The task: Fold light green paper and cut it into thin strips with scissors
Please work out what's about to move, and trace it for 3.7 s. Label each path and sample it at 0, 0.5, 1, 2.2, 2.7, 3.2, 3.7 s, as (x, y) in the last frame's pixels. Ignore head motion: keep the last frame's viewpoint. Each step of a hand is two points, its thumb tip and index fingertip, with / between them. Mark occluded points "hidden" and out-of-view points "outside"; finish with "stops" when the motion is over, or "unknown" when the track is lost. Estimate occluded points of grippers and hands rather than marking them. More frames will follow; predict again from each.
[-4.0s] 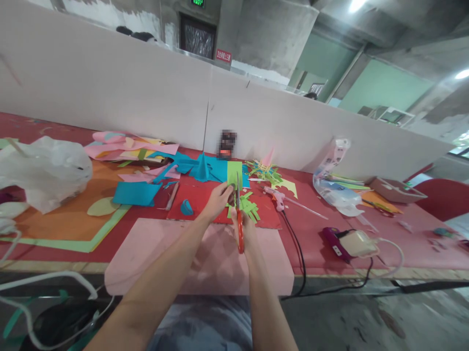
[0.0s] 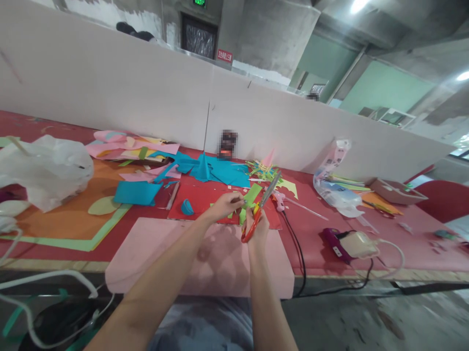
red and yellow scissors: hidden (256, 208) (259, 209) hidden (234, 220) stops
light green paper piece: (251, 195) (245, 195) (243, 198) (218, 168) (220, 168) (222, 171) (226, 172)
left hand: (246, 202)/(241, 207) (246, 195)/(237, 204) (243, 197)/(237, 204) (221, 176)/(220, 182) (221, 176)/(220, 183) (223, 178)/(223, 184) (225, 179)/(225, 186)

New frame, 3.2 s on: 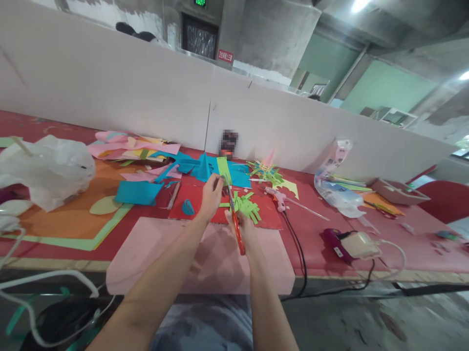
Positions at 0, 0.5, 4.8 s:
red and yellow scissors: (235, 220) (237, 220) (266, 215)
light green paper piece: (224, 171) (227, 172) (231, 181)
left hand: (224, 178)/(224, 184) (226, 179)/(226, 186) (233, 190)/(229, 195)
right hand: (228, 215)/(236, 225) (229, 215)/(236, 225) (260, 213)/(264, 224)

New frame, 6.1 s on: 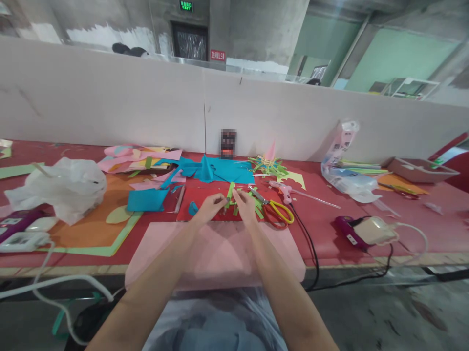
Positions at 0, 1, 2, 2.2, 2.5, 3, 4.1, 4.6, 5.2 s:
pile of light green paper strips: (254, 205) (254, 205) (254, 205) (254, 205) (254, 205) (238, 201) stops
left hand: (228, 200)/(226, 206) (228, 200)/(226, 204) (227, 201)/(226, 203) (227, 201)/(226, 204) (227, 198)/(226, 205) (231, 206)/(228, 206) (233, 212)/(235, 211) (229, 199)/(230, 202) (232, 204)/(229, 212)
right hand: (236, 191)/(232, 197) (233, 194)/(231, 197) (232, 194)/(231, 197) (232, 194)/(231, 197) (235, 193)/(233, 195) (234, 192)/(234, 196) (248, 188)/(251, 198) (238, 190)/(242, 200) (238, 191)/(243, 201)

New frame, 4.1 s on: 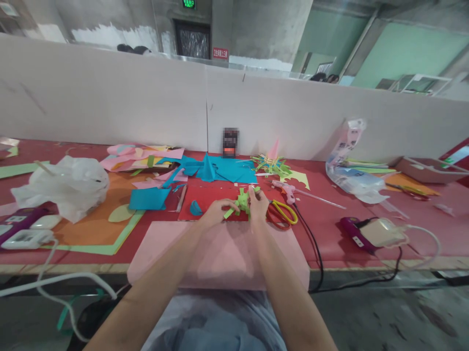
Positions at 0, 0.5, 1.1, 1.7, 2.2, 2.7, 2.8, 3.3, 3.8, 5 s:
pile of light green paper strips: (241, 203) (236, 203) (239, 202) (250, 204) (250, 204) (250, 204) (250, 204) (247, 202) (242, 201) (256, 203)
small curled blue paper piece: (195, 208) (195, 208) (195, 208) (195, 208) (195, 208) (195, 208) (195, 208) (195, 208) (186, 198) (230, 193)
left hand: (235, 212)/(237, 211) (231, 198)/(232, 202) (235, 204)/(231, 212) (225, 199)/(225, 204) (225, 199)/(226, 204) (225, 198)/(226, 204) (225, 197)/(226, 202) (231, 199)/(230, 207) (199, 200)/(202, 192) (226, 198)/(224, 192)
right hand: (251, 187)/(254, 197) (240, 190)/(245, 199) (240, 191)/(245, 201) (270, 207)/(273, 203) (275, 211)/(279, 210) (282, 208)/(287, 208) (278, 201)/(280, 202) (235, 191)/(233, 198) (246, 190)/(243, 193) (239, 191)/(236, 197)

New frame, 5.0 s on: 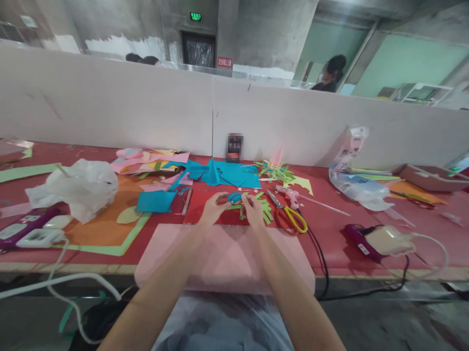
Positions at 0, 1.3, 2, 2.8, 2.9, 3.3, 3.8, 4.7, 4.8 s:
left hand: (231, 202)/(229, 196) (233, 202)/(233, 200) (233, 201)/(230, 206) stops
right hand: (244, 196)/(241, 201) (242, 197)/(243, 204) (238, 199)/(238, 204) (235, 201)/(235, 204) (236, 200)/(234, 204) (239, 198)/(237, 201) stops

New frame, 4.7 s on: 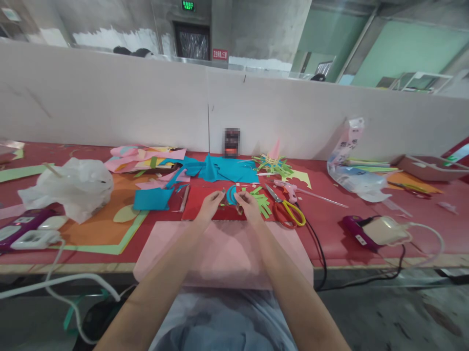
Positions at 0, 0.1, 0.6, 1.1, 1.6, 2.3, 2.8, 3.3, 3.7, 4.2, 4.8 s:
left hand: (225, 192)/(226, 198) (228, 195)/(228, 200) (232, 200)/(232, 201) (225, 192)/(226, 196) (231, 197)/(229, 203) (226, 194)/(225, 194) (229, 195)/(227, 199) (228, 195)/(227, 198) (225, 193)/(224, 197) (224, 192)/(224, 197) (229, 195)/(229, 196)
right hand: (237, 194)/(236, 199) (238, 194)/(237, 198) (240, 192)/(240, 196) (237, 194)/(239, 199) (236, 195)/(235, 198) (227, 203)/(230, 205) (243, 191)/(241, 193) (241, 192)/(238, 194) (240, 193)/(237, 195) (233, 198)/(231, 196) (234, 195)/(238, 201)

